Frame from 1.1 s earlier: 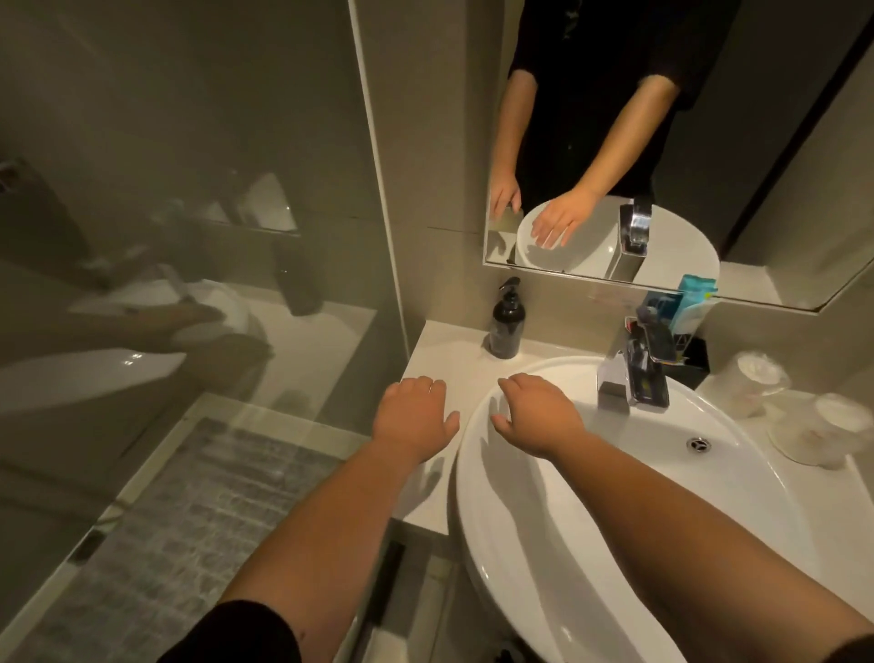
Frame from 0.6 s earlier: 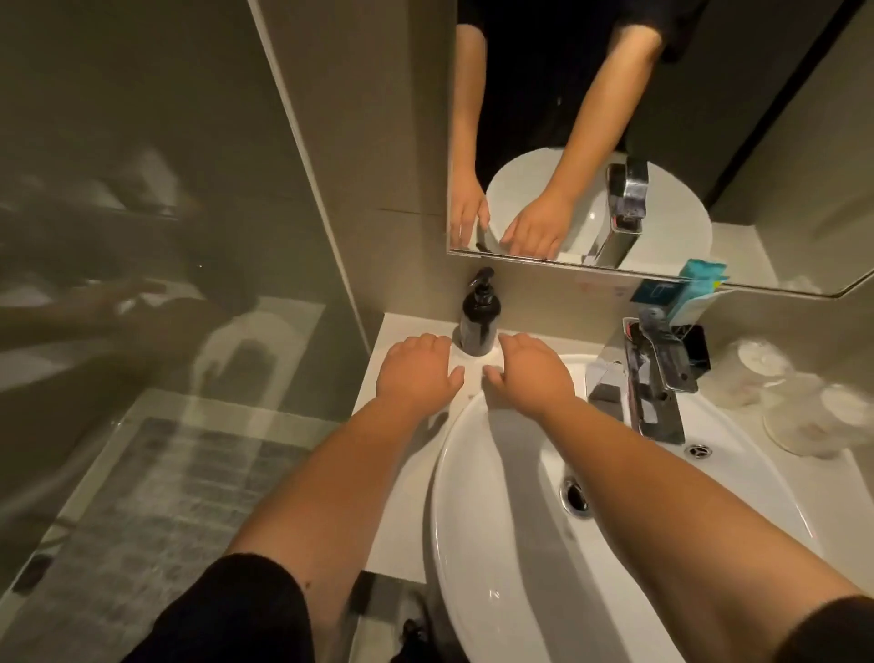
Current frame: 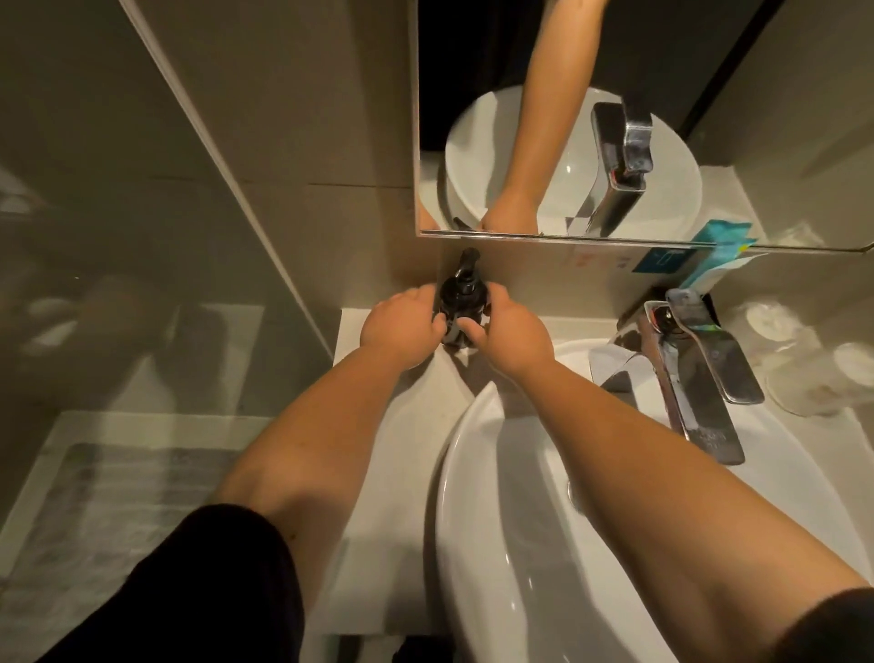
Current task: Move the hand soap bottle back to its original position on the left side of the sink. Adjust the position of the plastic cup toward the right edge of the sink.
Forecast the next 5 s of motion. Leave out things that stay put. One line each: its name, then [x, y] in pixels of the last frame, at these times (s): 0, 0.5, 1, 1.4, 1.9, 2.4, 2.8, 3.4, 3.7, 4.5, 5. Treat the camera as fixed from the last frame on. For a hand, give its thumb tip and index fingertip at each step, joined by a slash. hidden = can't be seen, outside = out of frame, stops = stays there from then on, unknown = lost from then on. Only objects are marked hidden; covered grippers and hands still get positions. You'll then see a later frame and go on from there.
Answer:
dark pump soap bottle: [463, 306] [477, 307] [482, 305] stops
left hand: [439, 310]/[432, 292] [456, 316]/[444, 294] [465, 313]/[452, 298] [468, 314]/[453, 300] [475, 314]/[459, 300] [470, 319]/[448, 297] [468, 345]/[452, 313] [505, 464]/[479, 392] [594, 596]/[542, 522] [836, 568]/[795, 489] [801, 449]/[766, 395]
right hand: [461, 319]/[484, 291] [488, 320]/[503, 284] [495, 316]/[498, 284] [499, 318]/[500, 284] [503, 318]/[511, 282] [504, 324]/[515, 290] [514, 350]/[530, 305] [543, 478]/[554, 402] [639, 609]/[639, 517] outside [867, 475]/outside

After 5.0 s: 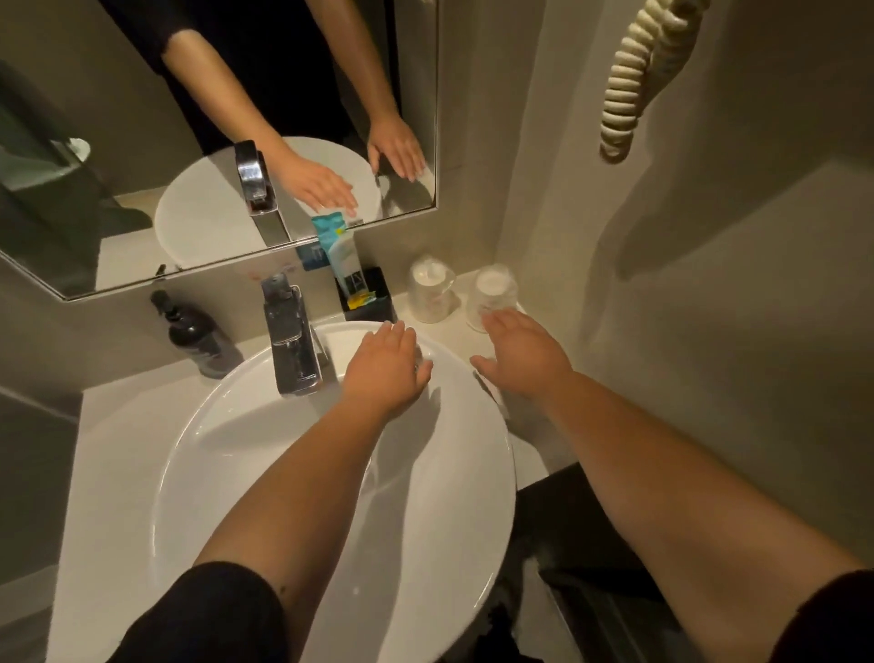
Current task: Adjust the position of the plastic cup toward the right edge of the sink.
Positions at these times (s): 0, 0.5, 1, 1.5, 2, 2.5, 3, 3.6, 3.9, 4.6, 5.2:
wrapped upside-down plastic cup: [492, 294] [492, 294] [492, 294] [487, 296] [483, 288] [469, 279] [471, 276] [477, 261] stops
right hand: [473, 357]/[486, 310] [432, 288]/[425, 256] [422, 293]/[413, 263] [489, 292]/[496, 267] [490, 287]/[489, 267] [482, 277]/[476, 262] [482, 276]/[475, 257] [397, 287]/[381, 279] [395, 298]/[379, 289] [396, 296]/[386, 293] [395, 295]/[380, 288]

